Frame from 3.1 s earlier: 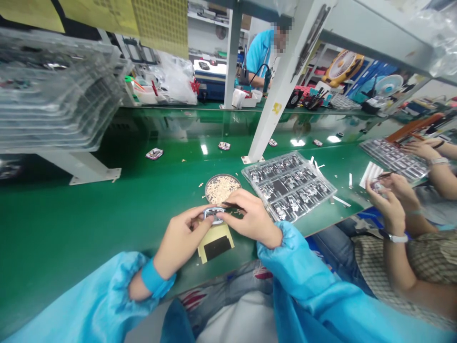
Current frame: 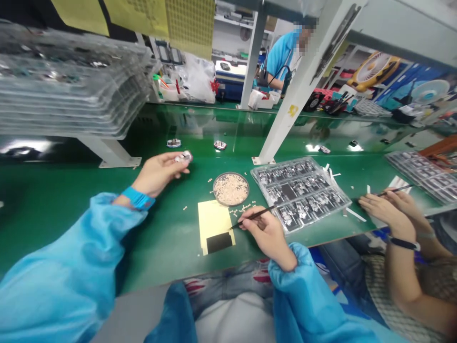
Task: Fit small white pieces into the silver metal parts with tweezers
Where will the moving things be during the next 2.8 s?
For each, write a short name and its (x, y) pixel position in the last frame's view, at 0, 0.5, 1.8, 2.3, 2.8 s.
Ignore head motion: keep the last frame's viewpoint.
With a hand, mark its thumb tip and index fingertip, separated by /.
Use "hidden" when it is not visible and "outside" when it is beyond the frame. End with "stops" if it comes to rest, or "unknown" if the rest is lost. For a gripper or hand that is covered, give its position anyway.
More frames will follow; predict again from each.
black tweezers: (253, 215) (249, 217) (248, 220) (246, 221) (259, 227)
right hand: (245, 219)/(244, 216) (242, 222)/(241, 219) (238, 227)/(236, 221) (235, 228)/(233, 224) (249, 226)/(254, 224)

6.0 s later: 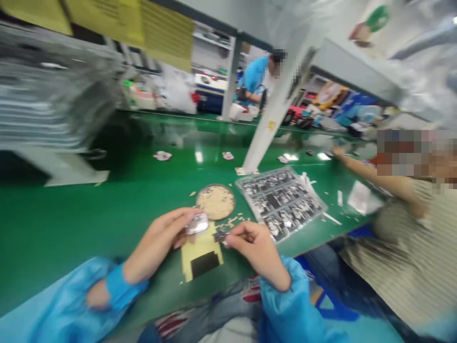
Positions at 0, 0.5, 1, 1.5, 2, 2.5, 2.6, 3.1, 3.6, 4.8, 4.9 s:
black tweezers: hidden (228, 226) (228, 226) (229, 225) (226, 221) (225, 225) (224, 226) (234, 221) (218, 235) (245, 214) (244, 217)
purple-rimmed silver casing: (197, 225) (190, 233) (192, 233) (195, 231) (198, 232) (202, 236) (202, 236) (200, 238) (197, 237) (149, 165) (149, 165)
purple-rimmed silver casing: (162, 155) (162, 155) (162, 155) (162, 155) (162, 155) (162, 155) (162, 155) (162, 155) (162, 155) (140, 156) (139, 156)
small black and silver circuit board: (222, 233) (201, 231) (203, 230) (204, 229) (203, 229) (205, 234) (205, 234) (203, 236) (199, 235) hidden hidden
left hand: (192, 216)/(201, 214) (195, 234)/(206, 217) (204, 239)/(208, 218) (203, 237)/(207, 216) (207, 237)/(207, 218) (206, 237)/(212, 225) (206, 238)/(212, 228) (202, 239)/(209, 228) (201, 238)/(210, 226) unknown
right hand: (222, 239)/(225, 240) (209, 230)/(213, 238) (209, 228)/(216, 241) (210, 226)/(216, 239) (208, 229)/(211, 222) (202, 234)/(210, 234) (201, 235)/(210, 235) (216, 223)/(215, 224) (208, 239)/(204, 232) (239, 216)/(236, 228) (237, 218)/(235, 229)

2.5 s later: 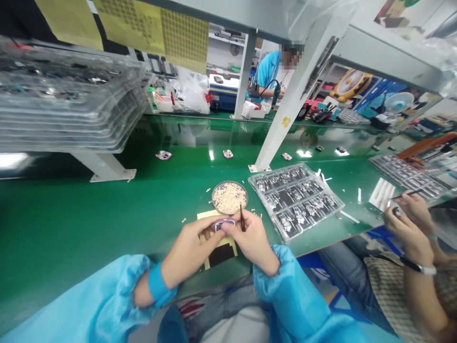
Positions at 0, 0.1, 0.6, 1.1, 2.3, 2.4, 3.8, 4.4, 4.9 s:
black tweezers: (242, 218) (241, 219) (251, 214) (236, 227) (261, 209) (260, 212) (255, 229) (253, 230) (257, 228)
purple-rimmed silver casing: (224, 225) (224, 225) (221, 227) (219, 225) (176, 161) stops
purple-rimmed silver casing: (164, 154) (164, 154) (164, 154) (164, 154) (168, 154) (169, 154) (227, 225) (229, 224) (233, 221)
right hand: (221, 225)/(228, 226) (221, 225)/(228, 227) (234, 216)/(233, 216) (227, 229)/(223, 223) (255, 211)/(252, 222) (253, 212)/(251, 223) (237, 235)/(244, 230) stops

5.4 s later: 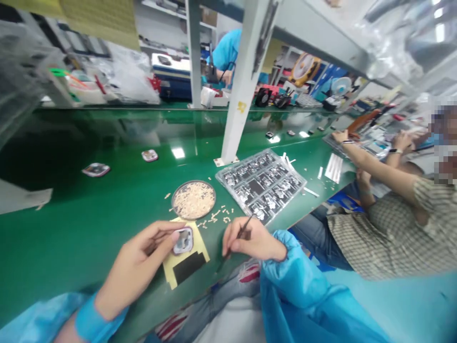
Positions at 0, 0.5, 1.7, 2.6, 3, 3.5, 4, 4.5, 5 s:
black tweezers: (239, 234) (279, 166) (264, 188) (211, 216) (211, 216) (205, 218) (206, 220) (207, 222) (201, 227)
purple-rimmed silver casing: (183, 240) (183, 240) (164, 249) (164, 238) (163, 242) (159, 250) (165, 248) (162, 254) (155, 256)
small black and silver circuit board: hidden hidden (253, 190) (186, 227) (185, 229) (184, 234) (187, 236) (185, 237) (182, 237)
left hand: (184, 234)/(184, 227) (190, 235)/(185, 224) (176, 222)/(188, 221) (186, 240)/(187, 212) (186, 236)/(188, 214) (188, 239)/(194, 220) (189, 240)/(195, 227) (192, 240)/(196, 228) (187, 239)/(193, 228)
right hand: (235, 240)/(237, 241) (274, 171)/(275, 167) (249, 194)/(250, 189) (192, 228)/(195, 231) (192, 227)/(196, 232) (185, 236)/(192, 225) (182, 238)/(192, 237) (190, 230)/(190, 225) (191, 234)/(187, 230)

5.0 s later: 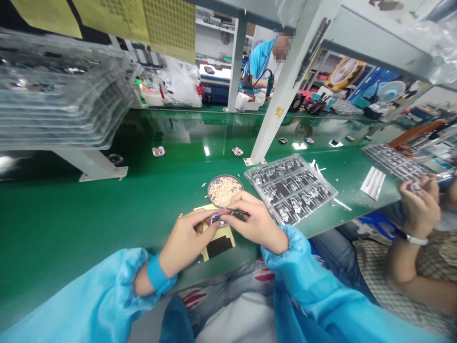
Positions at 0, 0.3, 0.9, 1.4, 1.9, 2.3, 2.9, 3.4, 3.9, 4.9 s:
black tweezers: (234, 212) (230, 218) (236, 198) (257, 210) (256, 210) (244, 217) (253, 215) (249, 219) (251, 221) (249, 210)
purple-rimmed silver casing: (217, 218) (215, 218) (211, 211) (179, 154) stops
purple-rimmed silver casing: (159, 151) (159, 151) (159, 151) (156, 151) (155, 151) (219, 210) (218, 219) (218, 218) (220, 216) (220, 212)
small black and silver circuit board: (217, 219) (215, 219) (212, 211) hidden hidden hidden hidden hidden hidden hidden
left hand: (220, 221)/(224, 214) (218, 222)/(224, 212) (211, 211)/(216, 203) (181, 152)/(172, 148) (173, 156)/(156, 149) (224, 211)/(216, 203) (224, 219)/(218, 214) stops
right hand: (226, 217)/(223, 213) (223, 223)/(219, 217) (227, 202)/(227, 203) (249, 206)/(241, 209) (245, 215)/(245, 215) (233, 228)/(233, 224) (238, 221)/(241, 217) (235, 223)/(236, 220) (235, 224)/(235, 220) (229, 213)/(234, 211)

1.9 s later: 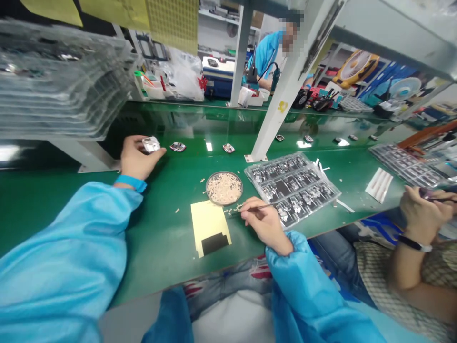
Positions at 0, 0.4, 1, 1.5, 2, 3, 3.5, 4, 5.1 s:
black tweezers: (253, 209) (241, 216) (250, 214) (246, 218) (248, 220) (246, 208) (242, 215) (251, 218) (303, 173)
purple-rimmed silver casing: (151, 145) (208, 208) (207, 216) (207, 214) (210, 212) (205, 206) (209, 208) (205, 206) (228, 208)
left hand: (171, 151)/(155, 143) (220, 209)/(213, 200) (220, 217)/(215, 211) (221, 216)/(216, 211) (222, 219)/(216, 211) (221, 217)/(218, 211) (221, 217)/(217, 211) (217, 213)/(215, 207) (223, 214)/(217, 202)
right hand: (242, 213)/(242, 213) (230, 226)/(230, 222) (234, 219)/(237, 215) (231, 221)/(232, 218) (231, 222)/(231, 218) (225, 210)/(231, 208) (225, 217)/(231, 214) (233, 224)/(237, 218) (292, 172)/(289, 180)

